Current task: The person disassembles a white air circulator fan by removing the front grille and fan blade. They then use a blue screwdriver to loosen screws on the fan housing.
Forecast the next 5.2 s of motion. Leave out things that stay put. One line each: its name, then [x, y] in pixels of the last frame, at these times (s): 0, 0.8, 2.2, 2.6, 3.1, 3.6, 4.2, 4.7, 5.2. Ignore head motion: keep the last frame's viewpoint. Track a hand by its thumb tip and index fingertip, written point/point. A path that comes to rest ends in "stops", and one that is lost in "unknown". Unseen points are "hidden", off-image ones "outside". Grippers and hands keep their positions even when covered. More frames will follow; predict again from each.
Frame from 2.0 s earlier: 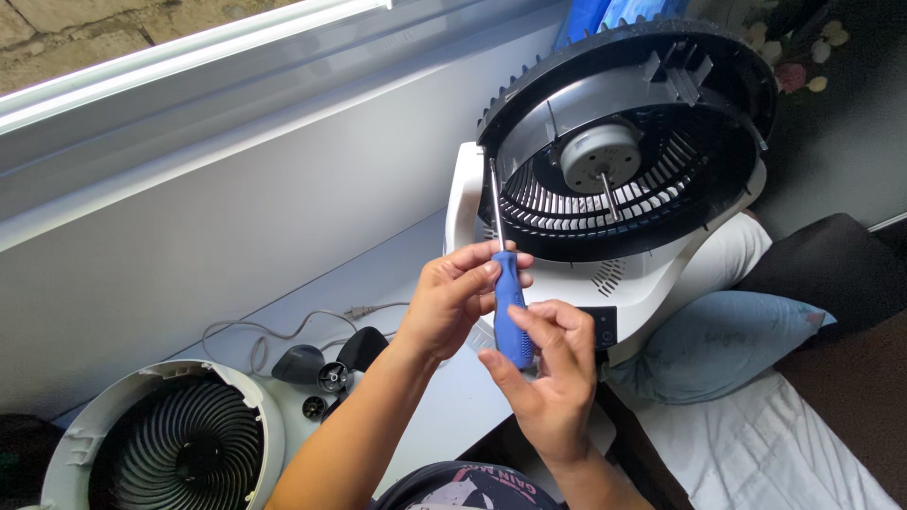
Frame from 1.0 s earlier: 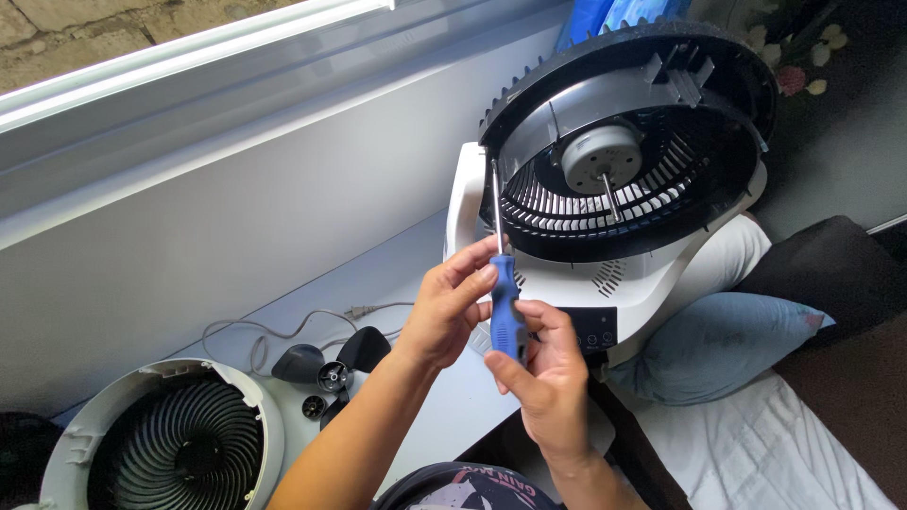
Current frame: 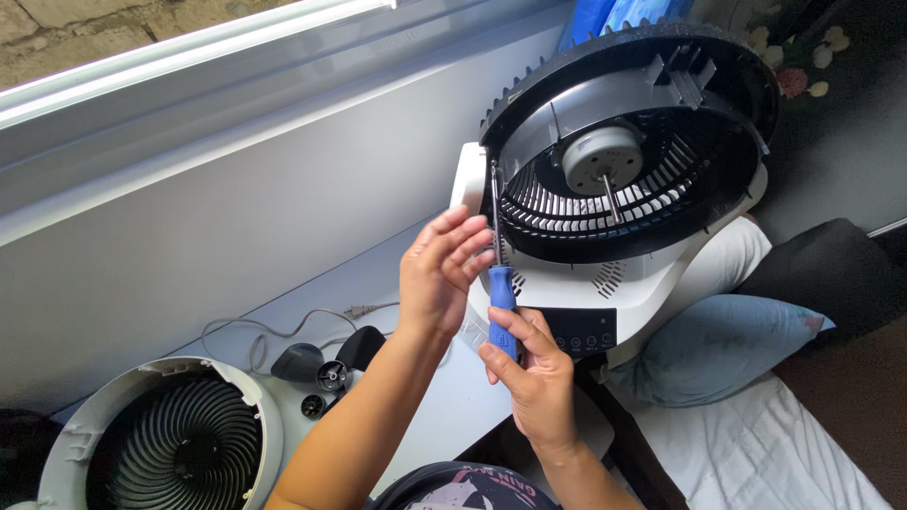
left hand: [457, 232]/[465, 207] [491, 192]/[482, 156] [488, 214]/[469, 212] [515, 286]/[497, 264] stops
right hand: [482, 353]/[488, 315] [505, 340]/[505, 299] [516, 332]/[522, 293] [529, 325]/[514, 305] [521, 332]/[503, 303] stops

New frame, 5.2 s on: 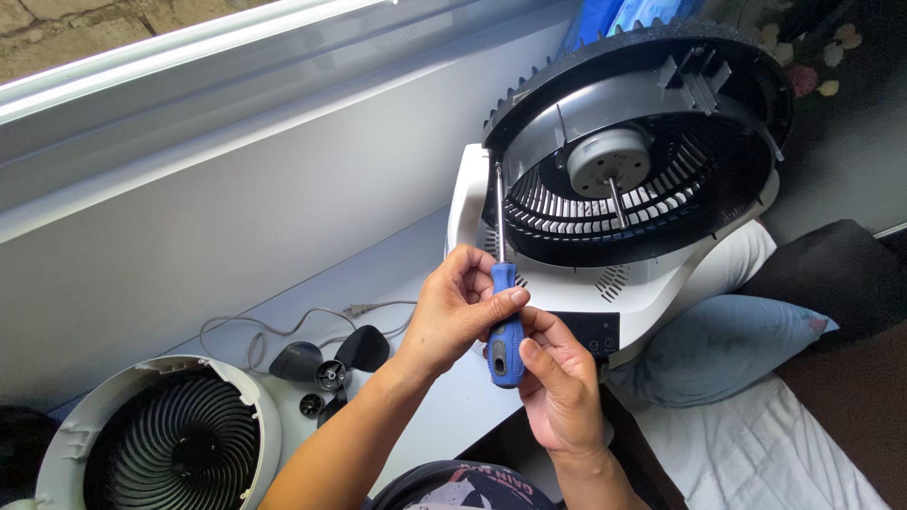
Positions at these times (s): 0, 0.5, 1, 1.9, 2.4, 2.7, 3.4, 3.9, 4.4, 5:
blue-handled screwdriver: [505, 282] [508, 277] [504, 276] [506, 284] [502, 293] [504, 321] [475, 338] [426, 345] [447, 333] [529, 314]
left hand: [521, 290]/[498, 273] [511, 281]/[510, 264] [506, 282]/[505, 246] [490, 270]/[497, 239] [440, 228]/[466, 211] [438, 217]/[466, 213] [354, 281]/[359, 264] [394, 367]/[397, 359] [401, 360]/[409, 348] [457, 300]/[455, 287]
right hand: [530, 339]/[509, 308] [532, 343]/[530, 307] [492, 374]/[528, 321] [532, 338]/[512, 312] [495, 362]/[523, 327] [503, 398]/[530, 358] [503, 373]/[504, 345] [461, 376]/[453, 352] [480, 365]/[475, 341] [532, 377]/[516, 328]

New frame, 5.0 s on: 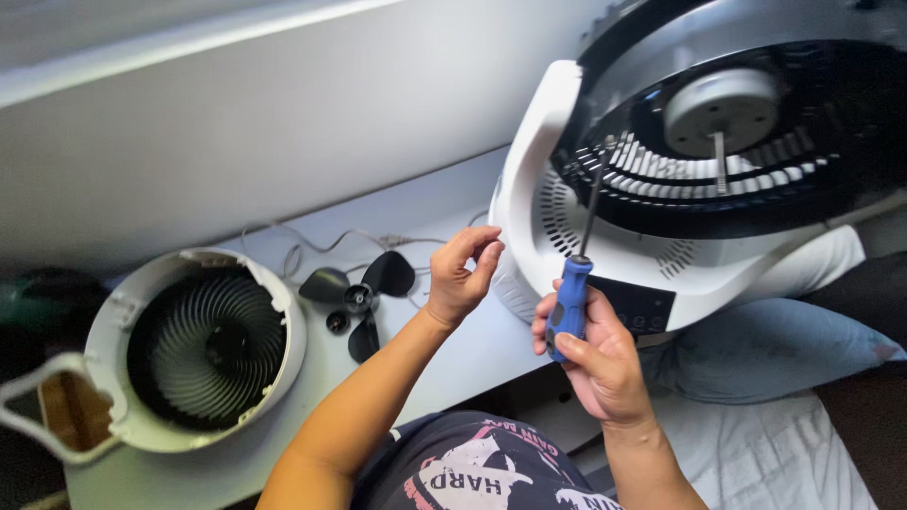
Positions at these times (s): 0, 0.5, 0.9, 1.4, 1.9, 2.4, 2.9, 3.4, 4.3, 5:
blue-handled screwdriver: [575, 272] [556, 272] [546, 265] [550, 246] [557, 237] [559, 237] [571, 237] stops
left hand: [497, 246]/[497, 233] [562, 221]/[570, 206] [549, 179]/[554, 165] [580, 113]/[575, 47] [574, 113]/[575, 47] [573, 111]/[576, 46] [573, 116]/[574, 49] [574, 114]/[576, 46] [596, 47]/[585, 22] [595, 49]/[584, 23]
right hand: [566, 337]/[557, 284] [561, 316]/[532, 288] [554, 299]/[520, 274] [564, 273]/[529, 247] [579, 269]/[531, 245] [579, 270]/[533, 244] [546, 277]/[586, 235] [571, 277]/[570, 232] [592, 274]/[572, 235] [587, 277]/[571, 236]

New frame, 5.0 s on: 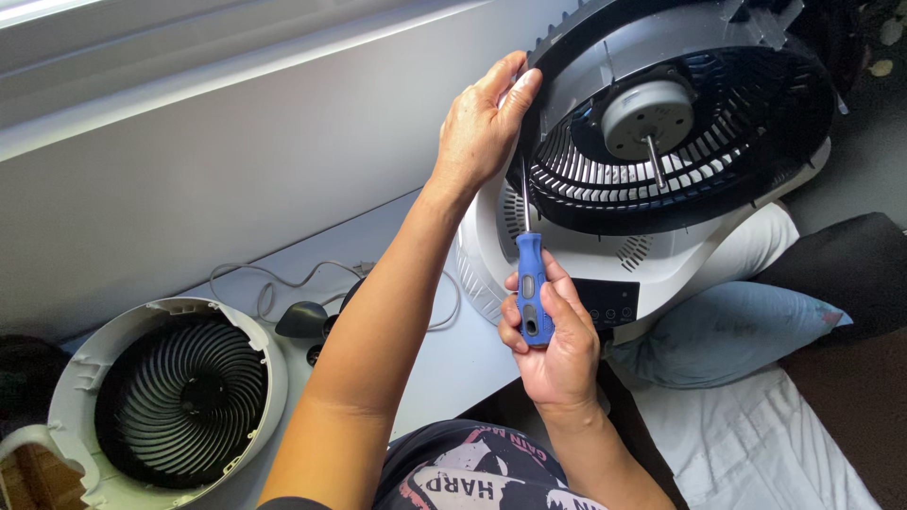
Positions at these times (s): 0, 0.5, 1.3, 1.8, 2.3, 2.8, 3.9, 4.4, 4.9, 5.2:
left hand: [535, 78]/[523, 55] [536, 77]/[522, 55] [534, 77]/[523, 57] [536, 108]/[518, 59] [540, 244]/[508, 230] [526, 239]/[530, 239] [528, 258]/[530, 224] [491, 131]/[480, 87] [553, 66]/[540, 37] [553, 73]/[537, 47]
right hand: [552, 285]/[535, 248] [559, 282]/[539, 245] [537, 283]/[539, 244] [515, 307]/[526, 256] [517, 311]/[556, 248] [551, 315]/[527, 295] [515, 314]/[550, 278] [521, 310]/[520, 267] [528, 315]/[523, 272] [538, 332]/[532, 284]

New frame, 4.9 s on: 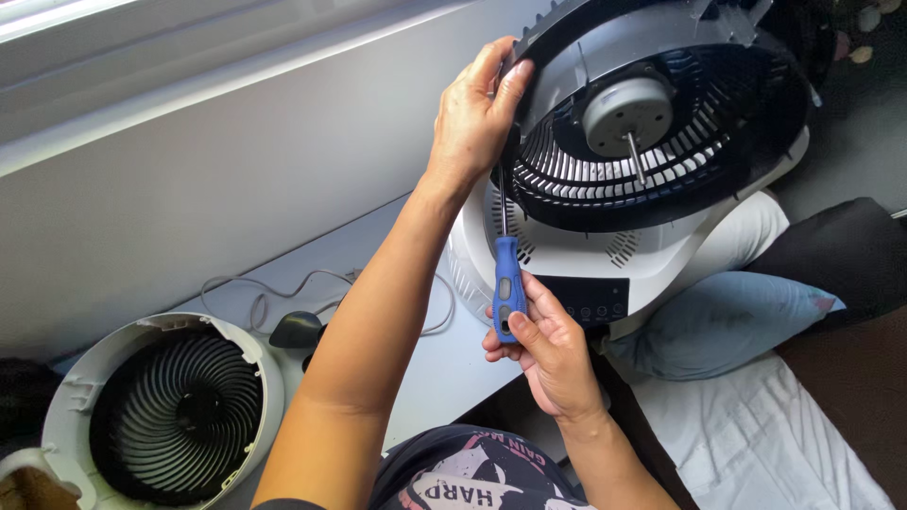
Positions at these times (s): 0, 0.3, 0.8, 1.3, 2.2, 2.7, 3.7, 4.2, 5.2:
blue-handled screwdriver: [506, 256] [516, 268] [520, 267] [525, 266] [514, 265] [507, 270] [532, 263] [519, 260] [511, 261]
left hand: [528, 65]/[515, 36] [529, 72]/[513, 47] [527, 77]/[517, 52] [526, 77]/[514, 50] [525, 77]/[518, 49] [524, 78]/[519, 49] [520, 86]/[510, 46] [525, 254]/[508, 250] [504, 267]/[520, 239]
right hand: [516, 314]/[511, 270] [526, 330]/[520, 282] [548, 325]/[518, 286] [563, 324]/[523, 286] [499, 332]/[522, 278] [523, 311]/[491, 296] [512, 319]/[518, 305] [495, 337]/[544, 310] [534, 324]/[538, 300]

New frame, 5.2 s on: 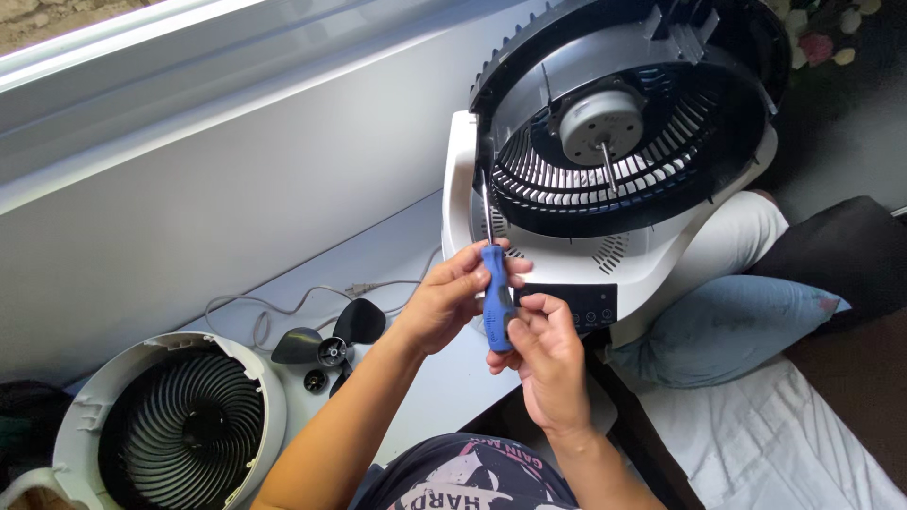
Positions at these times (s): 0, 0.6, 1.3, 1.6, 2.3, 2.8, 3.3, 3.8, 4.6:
left hand: [485, 271]/[502, 244] [489, 273]/[487, 260] [489, 93]/[481, 57] stops
right hand: [517, 326]/[523, 303] [488, 317]/[498, 272] [507, 312]/[498, 272] [508, 319]/[499, 276] [532, 300]/[500, 271] [529, 303]/[501, 270] [533, 294]/[497, 286] [481, 318]/[493, 261] [518, 287]/[496, 264]

